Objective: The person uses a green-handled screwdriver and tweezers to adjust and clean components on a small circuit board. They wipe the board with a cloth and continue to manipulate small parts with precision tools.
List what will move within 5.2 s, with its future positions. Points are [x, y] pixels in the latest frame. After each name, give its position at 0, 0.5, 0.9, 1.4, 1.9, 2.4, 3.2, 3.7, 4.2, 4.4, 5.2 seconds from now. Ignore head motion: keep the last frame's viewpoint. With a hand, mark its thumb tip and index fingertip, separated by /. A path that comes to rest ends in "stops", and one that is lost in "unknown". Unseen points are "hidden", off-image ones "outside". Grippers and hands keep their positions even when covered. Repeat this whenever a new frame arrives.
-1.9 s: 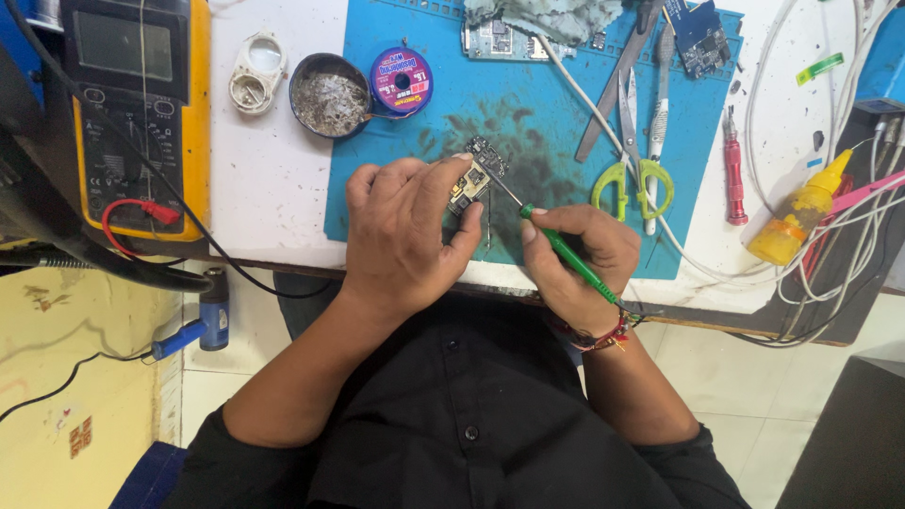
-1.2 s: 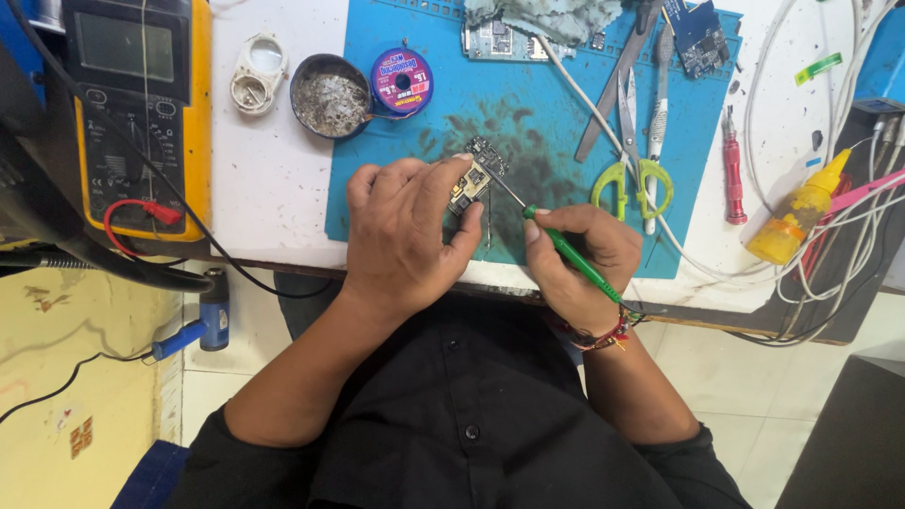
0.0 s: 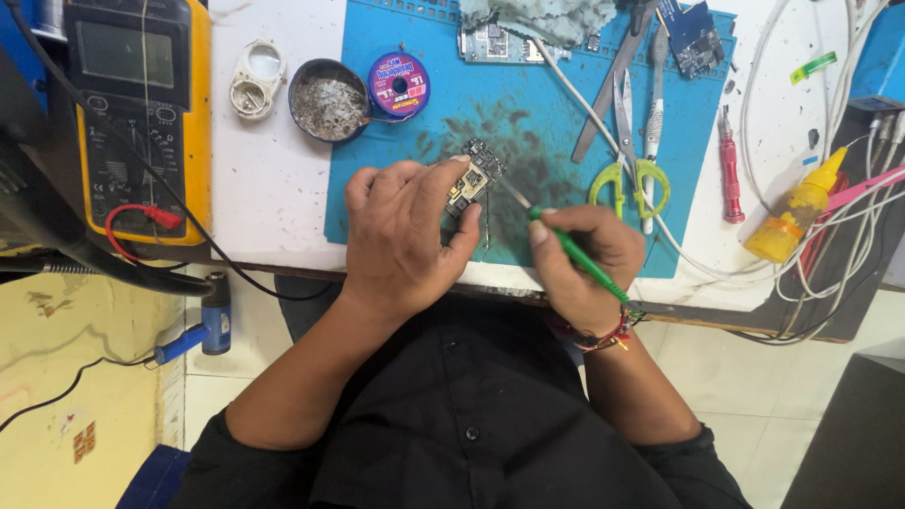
green-handled soldering iron: [567, 246] [645, 240] [643, 245] [649, 242] [622, 251] [556, 251] [553, 252] [552, 254] [627, 276] outside hidden
small circuit board with gold shield: [470, 181] [474, 181] [477, 184] [477, 184] [472, 186] [472, 183] [473, 182] [472, 184] [488, 190] [509, 196] [518, 211]
right hand: [541, 227]/[549, 218] [624, 206]/[634, 206] [622, 204]/[630, 204] [623, 200]/[628, 209] [602, 220]/[613, 212] [535, 234]/[546, 228] [531, 236]/[542, 231] [529, 237]/[540, 232] [607, 247]/[627, 246] outside outside

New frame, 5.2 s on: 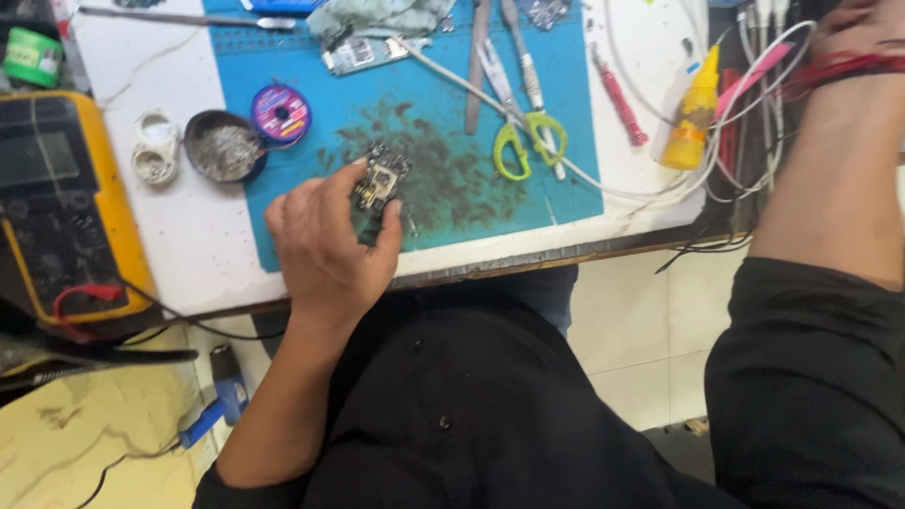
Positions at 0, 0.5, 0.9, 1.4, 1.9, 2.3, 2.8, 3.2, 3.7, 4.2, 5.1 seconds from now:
small circuit board with gold shield: [379, 180] [372, 187] [363, 190] [344, 185] [344, 185] [344, 185] [344, 185] [344, 185] [344, 185] [344, 185] [338, 174]
red-handled precision tool: [619, 102] [623, 92] [627, 83] [631, 72] [559, 154] [469, 196] [450, 196] [450, 191] [468, 186] [462, 207] [429, 219]
round metal flux tin: [223, 147] [223, 147] [223, 147] [223, 147] [207, 163] [355, 185] [359, 186] [362, 187] [355, 183] [236, 167] [244, 171]
left hand: [394, 209]/[360, 166] [399, 209]/[366, 172] [397, 213]/[367, 178] [304, 191]/[232, 155] [271, 182]/[173, 144] [387, 205]/[315, 150] [387, 207]/[322, 151] [387, 210]/[324, 150] [382, 207]/[310, 150] [334, 196]/[266, 161] [392, 216]/[379, 190]
right hand: outside [595, 55]/[602, 37] [520, 77]/[523, 69] [631, 102]/[639, 93] [526, 145]/[532, 126] [443, 187]/[446, 173] [412, 184]/[417, 180] [413, 183]/[415, 176] [440, 179]/[441, 171] [437, 199]/[440, 185] [415, 223]/[397, 205]

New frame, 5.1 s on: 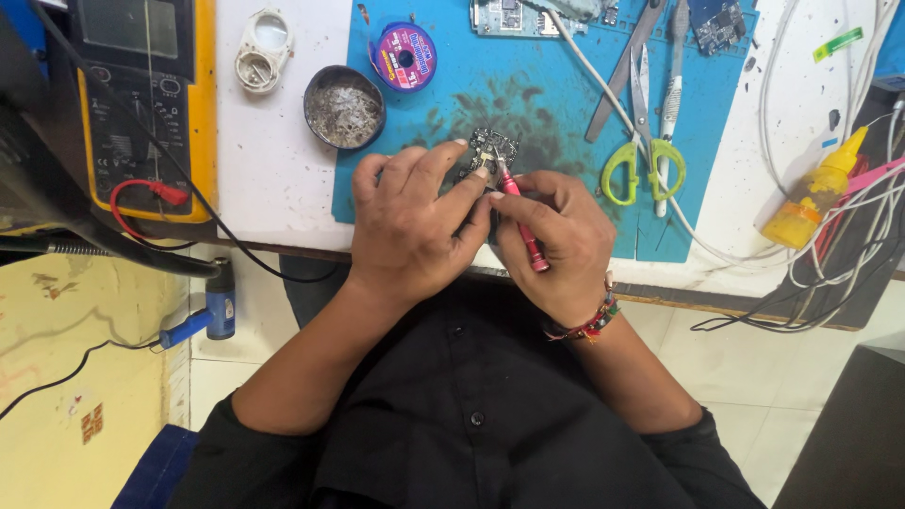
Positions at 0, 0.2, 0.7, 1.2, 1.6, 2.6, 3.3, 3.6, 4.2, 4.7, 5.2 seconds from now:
small circuit board with gold shield: [486, 156] [486, 158] [490, 170] [494, 191] [501, 182] [504, 168] [490, 167] stops
red-handled precision tool: [520, 218] [521, 218] [521, 216] [552, 221] [594, 115] stops
left hand: [483, 203]/[480, 172] [483, 204]/[482, 172] [481, 207]/[482, 171] [484, 209]/[484, 144] [504, 212]/[470, 139] [488, 197]/[473, 141] stops
right hand: [504, 217]/[497, 196] [505, 216]/[496, 195] [510, 219]/[491, 195] [531, 206]/[536, 190] [612, 169]/[656, 134] unknown

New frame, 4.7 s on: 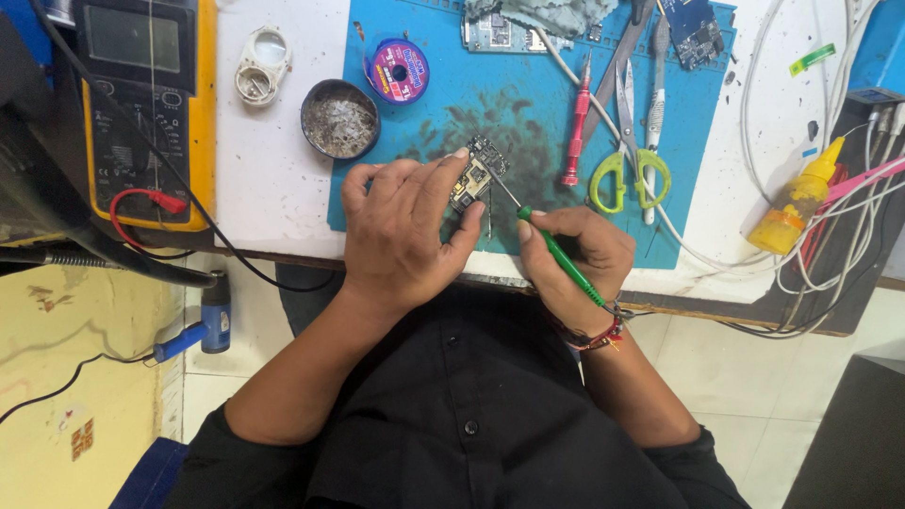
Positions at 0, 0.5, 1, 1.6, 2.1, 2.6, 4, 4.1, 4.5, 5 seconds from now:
green-handled soldering iron: [550, 245] [553, 243] [553, 244] [556, 242] [554, 244] [555, 244] [555, 244] [555, 243] [555, 243] [578, 247]
right hand: [530, 223]/[538, 217] [530, 222]/[539, 216] [531, 221]/[540, 215] [532, 222]/[541, 215] [532, 223]/[541, 217] [533, 223]/[542, 217] [534, 224]/[543, 217] [534, 222]/[543, 216] [535, 221]/[543, 214] [559, 223]/[567, 210]

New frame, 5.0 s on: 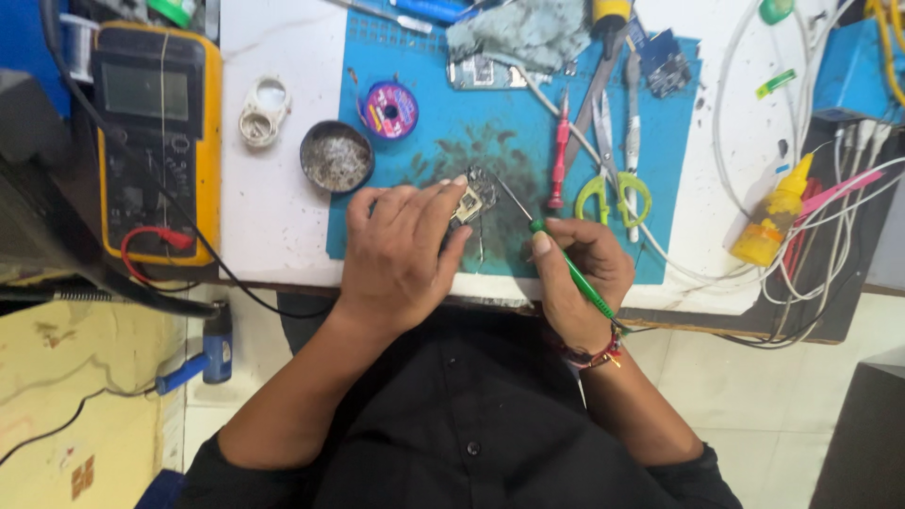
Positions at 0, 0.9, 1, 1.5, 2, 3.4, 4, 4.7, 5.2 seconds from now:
green-handled soldering iron: [563, 259] [637, 192] [634, 201] [644, 186] [561, 255] stops
small circuit board with gold shield: [470, 201] [459, 192] stops
left hand: [464, 229]/[463, 176] [462, 221]/[447, 177] [463, 219]/[446, 174] [464, 218]/[445, 175] [464, 220]/[455, 207] stops
right hand: [543, 237]/[550, 225] [615, 161]/[623, 158] [611, 163]/[618, 158] [621, 154]/[628, 153] [533, 237]/[543, 231] [532, 236]/[542, 234] [531, 237]/[539, 233] stops

